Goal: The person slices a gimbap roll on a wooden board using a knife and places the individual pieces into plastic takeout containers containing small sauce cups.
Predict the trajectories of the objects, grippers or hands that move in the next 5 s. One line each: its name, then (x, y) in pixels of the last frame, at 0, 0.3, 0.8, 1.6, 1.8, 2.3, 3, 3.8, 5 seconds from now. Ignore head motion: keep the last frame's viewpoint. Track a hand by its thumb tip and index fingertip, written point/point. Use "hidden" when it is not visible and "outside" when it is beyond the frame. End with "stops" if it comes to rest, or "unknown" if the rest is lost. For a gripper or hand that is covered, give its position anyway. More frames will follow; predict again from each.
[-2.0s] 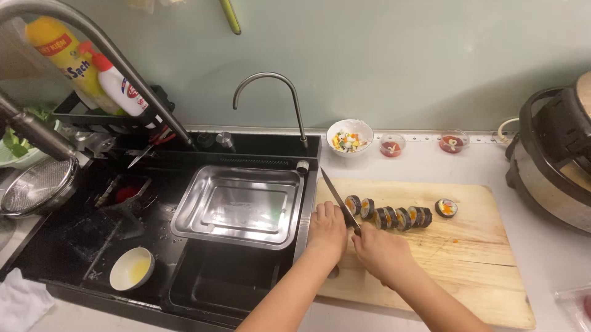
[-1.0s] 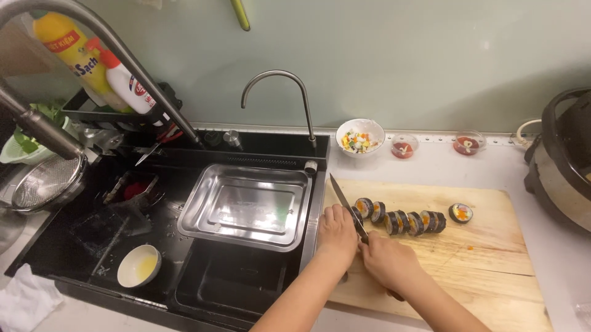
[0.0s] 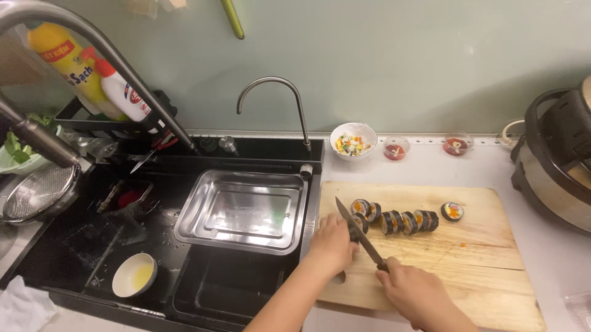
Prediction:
kitchen knife with wooden handle: (364, 241) (383, 231) (362, 238) (356, 242) (356, 243) (356, 243) (343, 229) (365, 256) (352, 246)
gimbap roll: (351, 229) (344, 230) (344, 229) (345, 231) (345, 229) (345, 230) (345, 228) (333, 229) (338, 232)
left hand: (355, 250)/(344, 227) (350, 241)/(336, 221) (345, 245)/(329, 211) (347, 245)/(331, 223) (347, 244)/(332, 222) (350, 243)/(331, 221) (339, 241)/(330, 221) (345, 241)/(325, 218) (339, 246)/(324, 222)
right hand: (381, 274)/(393, 273) (393, 262)/(405, 276) (375, 272)/(389, 271) (366, 276)/(380, 277) (367, 280)/(383, 282) (368, 281)/(382, 279) (354, 259)/(368, 258) (386, 297)/(399, 292) (365, 281)/(382, 281)

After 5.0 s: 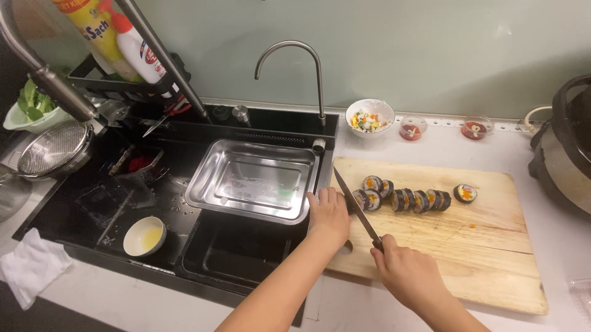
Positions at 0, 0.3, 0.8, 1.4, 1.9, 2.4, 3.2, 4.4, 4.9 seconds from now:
kitchen knife with wooden handle: (362, 218) (362, 219) (350, 198) (360, 218) (365, 233) (369, 213) (356, 222) (342, 207) (354, 226)
gimbap roll: (348, 205) (349, 205) (349, 205) (348, 206) (350, 208) (348, 215) (341, 208) (341, 205) (336, 208)
left hand: (348, 218)/(334, 195) (345, 215)/(334, 193) (342, 219)/(335, 193) (341, 214)/(333, 192) (347, 217)/(333, 191) (355, 227)/(341, 205) (342, 221)/(328, 200) (337, 219)/(327, 196) (340, 223)/(327, 192)
right hand: (373, 251)/(389, 252) (373, 256)/(390, 258) (358, 227)/(372, 230) (370, 253)/(384, 251) (381, 268)/(395, 270) (378, 243)/(390, 253) (365, 254)/(380, 254) (350, 234)/(364, 235) (366, 258)/(381, 260)

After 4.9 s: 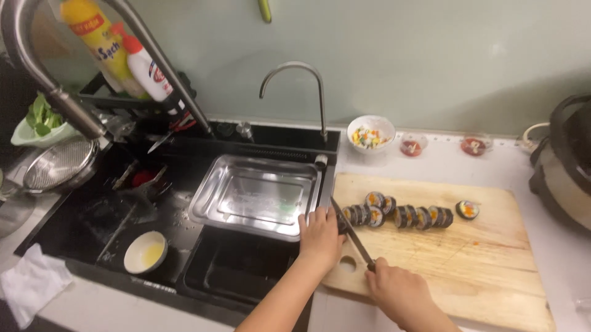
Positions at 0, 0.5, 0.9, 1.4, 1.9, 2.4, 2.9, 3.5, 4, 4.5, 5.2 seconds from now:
kitchen knife with wooden handle: (356, 242) (362, 242) (360, 237) (354, 245) (343, 230) (335, 219) (338, 224) (345, 240) (348, 243) (417, 212) (413, 182)
gimbap slice: hidden hidden hidden hidden hidden hidden hidden hidden hidden (318, 206) (373, 189)
left hand: (343, 239)/(329, 208) (348, 239)/(337, 225) (343, 244)/(327, 225) (344, 242)/(326, 222) (344, 245)/(327, 221) (343, 244)/(326, 221) (344, 245)/(326, 221) (331, 240)/(324, 220) (342, 245)/(328, 225) (325, 213)/(315, 202) (383, 198)/(373, 177)
right hand: (369, 275)/(384, 277) (380, 275)/(392, 278) (375, 274)/(388, 280) (368, 282)/(382, 282) (353, 263)/(368, 264) (347, 254)/(361, 255) (348, 258)/(364, 258) (356, 271)/(371, 272) (363, 282)/(379, 283) (449, 250)/(453, 245) (432, 187)/(422, 174)

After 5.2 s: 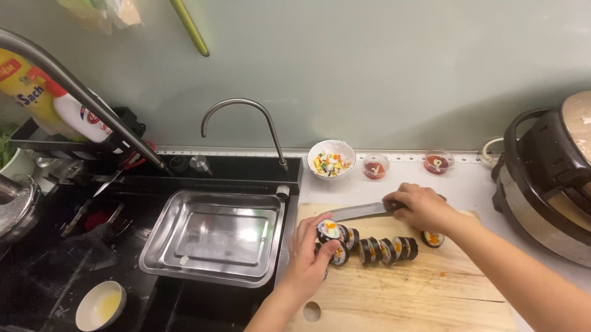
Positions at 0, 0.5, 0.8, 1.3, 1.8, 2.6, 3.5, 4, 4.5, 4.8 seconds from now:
gimbap slice: (329, 231) (404, 258) (452, 294) (461, 306) (455, 307) outside outside outside outside outside
left hand: (339, 242)/(329, 216) (405, 269)/(412, 261) (449, 296)/(452, 299) outside/(432, 269) (441, 320)/(442, 292) outside outside (411, 248)/(417, 243) (344, 232)/(334, 220) (341, 237)/(330, 223)
right hand: (396, 214)/(386, 200) (424, 274)/(388, 230) (456, 313)/(443, 281) (465, 325)/(455, 292) outside/(464, 284) outside outside (512, 313)/(523, 289) (354, 255)/(346, 205) (353, 252)/(340, 206)

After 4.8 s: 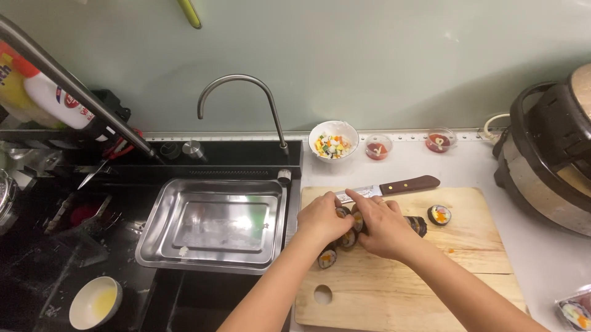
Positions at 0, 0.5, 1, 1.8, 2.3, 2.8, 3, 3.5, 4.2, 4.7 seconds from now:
gimbap slice: (574, 314) (574, 314) (574, 314) outside (577, 319) stops
gimbap slice: (357, 218) (381, 210) outside outside outside stops
gimbap slice: (370, 233) (370, 233) (370, 233) (370, 233) (370, 233) (372, 234) (371, 234) (371, 247) (379, 275) outside
left hand: (350, 221)/(336, 208) (354, 214)/(339, 205) (518, 275)/(520, 249) outside (368, 213)/(374, 204) (318, 218)/(318, 208) (326, 214)/(326, 204) (334, 216)/(334, 206) (384, 234)/(387, 223) (574, 323)/(582, 310)
right hand: (363, 236)/(348, 189) (377, 223)/(389, 171) outside outside (461, 272)/(466, 227) (378, 255)/(350, 203) (379, 252)/(349, 201) (367, 263)/(363, 217) (389, 296)/(382, 254) outside

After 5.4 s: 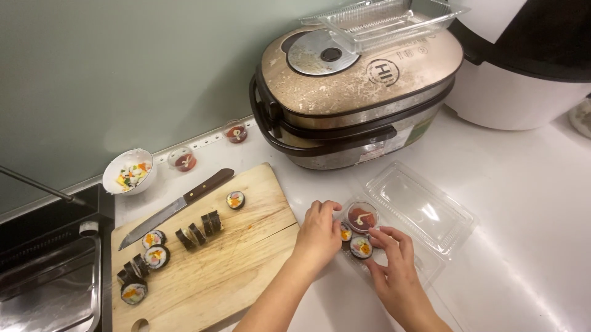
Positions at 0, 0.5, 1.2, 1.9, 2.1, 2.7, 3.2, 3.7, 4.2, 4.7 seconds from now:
gimbap slice: (344, 232) (360, 245) outside hidden hidden hidden hidden hidden hidden hidden
gimbap slice: (393, 241) (401, 242) outside hidden hidden hidden hidden hidden hidden hidden
gimbap slice: (361, 247) (383, 257) outside hidden hidden hidden hidden hidden hidden hidden
clear plastic takeout container: (402, 231) (406, 245) outside hidden hidden hidden hidden hidden hidden hidden
small cup of red sauce: (361, 218) (376, 226) outside hidden hidden hidden hidden hidden hidden hidden
clear plastic takeout container: (383, 22) (383, 22) (383, 22) (383, 22) (383, 22) (383, 22) (383, 22) (383, 22) (383, 22) (368, 34)
left hand: (337, 224)/(337, 209) (354, 230)/(356, 217) outside unknown
right hand: (368, 263)/(368, 228) (463, 255)/(474, 249) outside unknown

